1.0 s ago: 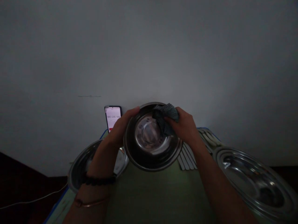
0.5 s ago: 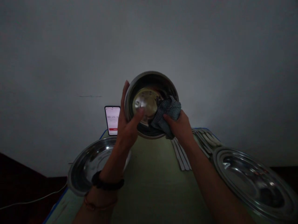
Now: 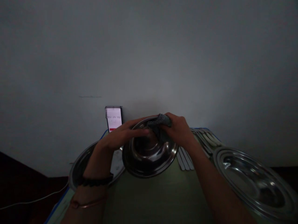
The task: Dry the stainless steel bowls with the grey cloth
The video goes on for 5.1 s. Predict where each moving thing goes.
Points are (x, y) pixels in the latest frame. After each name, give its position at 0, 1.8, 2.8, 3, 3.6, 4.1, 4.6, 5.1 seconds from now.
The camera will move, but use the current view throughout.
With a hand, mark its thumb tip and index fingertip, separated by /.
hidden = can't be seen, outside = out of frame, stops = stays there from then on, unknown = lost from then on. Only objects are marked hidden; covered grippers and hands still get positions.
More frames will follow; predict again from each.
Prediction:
stainless steel bowl: (150, 147) (157, 119) (157, 118) (149, 111) (153, 131) (153, 136) (152, 110) (152, 134)
grey cloth: (159, 124) (175, 118) (173, 119) (167, 120) (170, 119) (171, 126) (168, 119) (170, 125)
left hand: (151, 135)/(159, 118) (148, 122)/(136, 90) (147, 119)/(143, 92) (144, 114)/(128, 85) unknown
right hand: (160, 124)/(161, 123) (173, 112)/(174, 113) (172, 112)/(172, 116) (170, 110)/(168, 118) (170, 113)/(171, 117) (168, 119)/(170, 119) (171, 110)/(169, 118) (168, 117)/(170, 116)

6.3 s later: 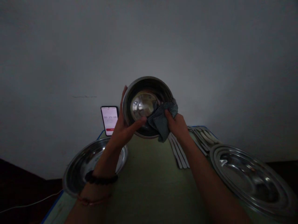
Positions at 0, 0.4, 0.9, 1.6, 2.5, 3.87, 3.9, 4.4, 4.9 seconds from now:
stainless steel bowl: (148, 108) (153, 148) (147, 121) (145, 125) (145, 121) (150, 115) (152, 116) (152, 119) (152, 124)
grey cloth: (162, 118) (169, 132) (164, 125) (153, 115) (153, 132) (153, 122) (154, 120) (142, 123) (167, 117)
left hand: (146, 121)/(131, 89) (147, 140)/(154, 115) (141, 120)/(135, 92) (131, 105)/(135, 98) (130, 103)/(138, 99) (135, 104)/(136, 91) (138, 105)/(140, 93) (133, 103)/(139, 97) unknown
right hand: (166, 110)/(164, 118) (165, 125)/(163, 125) (165, 115)/(164, 119) (159, 118)/(156, 107) (157, 133)/(147, 132) (148, 126)/(152, 116) (150, 125)/(154, 114) (136, 134)/(128, 124) (161, 129)/(164, 135)

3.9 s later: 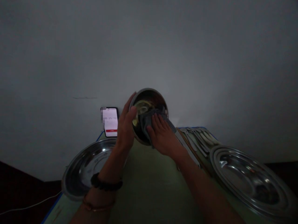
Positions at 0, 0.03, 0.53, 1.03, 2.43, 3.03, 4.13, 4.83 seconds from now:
stainless steel bowl: (149, 116) (151, 117) (151, 120) (151, 125) (146, 132) (146, 133) (152, 151) (145, 139)
grey cloth: (153, 123) (154, 121) (141, 124) (166, 118) (169, 122) (169, 124) (167, 135) (165, 126)
left hand: (134, 105)/(135, 93) (137, 106)/(139, 94) (132, 104)/(138, 98) unknown
right hand: (147, 128)/(152, 117) (149, 126)/(153, 115) (135, 136)/(127, 125) (160, 130)/(163, 136) (164, 108)/(160, 119) (164, 108)/(160, 119) (158, 120)/(157, 129) (158, 112)/(156, 119)

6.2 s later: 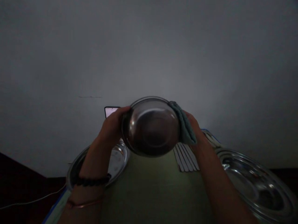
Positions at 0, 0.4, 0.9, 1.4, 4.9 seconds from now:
stainless steel bowl: (151, 126) (150, 143) (148, 118) (150, 135) (152, 118)
grey cloth: (183, 123) (171, 127) (178, 125) (178, 122) (183, 123)
right hand: (173, 109)/(164, 111) (165, 114)/(160, 119) (168, 114)/(165, 111) (171, 108)/(162, 111) (172, 112)/(170, 103)

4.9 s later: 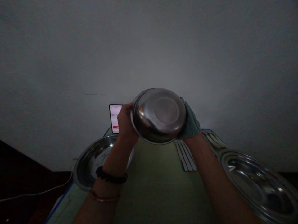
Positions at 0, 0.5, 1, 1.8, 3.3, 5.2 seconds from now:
stainless steel bowl: (158, 116) (156, 111) (153, 118) (170, 121) (166, 118) (168, 122)
grey cloth: (189, 121) (183, 122) (153, 115) (174, 115) (162, 105) (170, 101)
right hand: (179, 110)/(176, 101) (182, 109)/(175, 105) (162, 115)/(164, 96) (183, 103)/(177, 98) (163, 118)/(159, 98) (181, 110)/(175, 93)

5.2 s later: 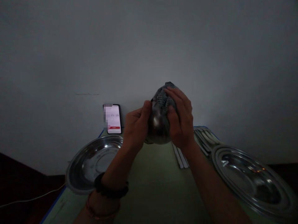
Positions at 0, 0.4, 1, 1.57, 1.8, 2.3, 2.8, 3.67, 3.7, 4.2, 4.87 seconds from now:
stainless steel bowl: (159, 121) (145, 108) (156, 117) (157, 128) (151, 120) (144, 110) (135, 111) (184, 122) (189, 126) (210, 149) (207, 155)
grey cloth: (164, 100) (165, 114) (163, 106) (176, 105) (175, 105) (166, 120) (159, 153) stops
stack of nested steel bowls: (253, 180) (253, 180) (253, 180) (253, 180) (253, 180) (253, 180) (253, 180) (253, 180) (253, 180) (257, 181) (252, 170)
left hand: (151, 100)/(153, 119) (117, 90)/(131, 104) (146, 100)/(149, 118) (139, 100)/(138, 119) unknown
right hand: (171, 109)/(165, 91) (173, 109)/(172, 100) (168, 110)/(165, 94) (184, 98)/(175, 105) (182, 98)/(171, 110) (173, 109)/(165, 116) (163, 118)/(161, 127) (214, 125)/(204, 116) (218, 124)/(206, 119) (277, 179)/(266, 169) (276, 161)/(265, 152)

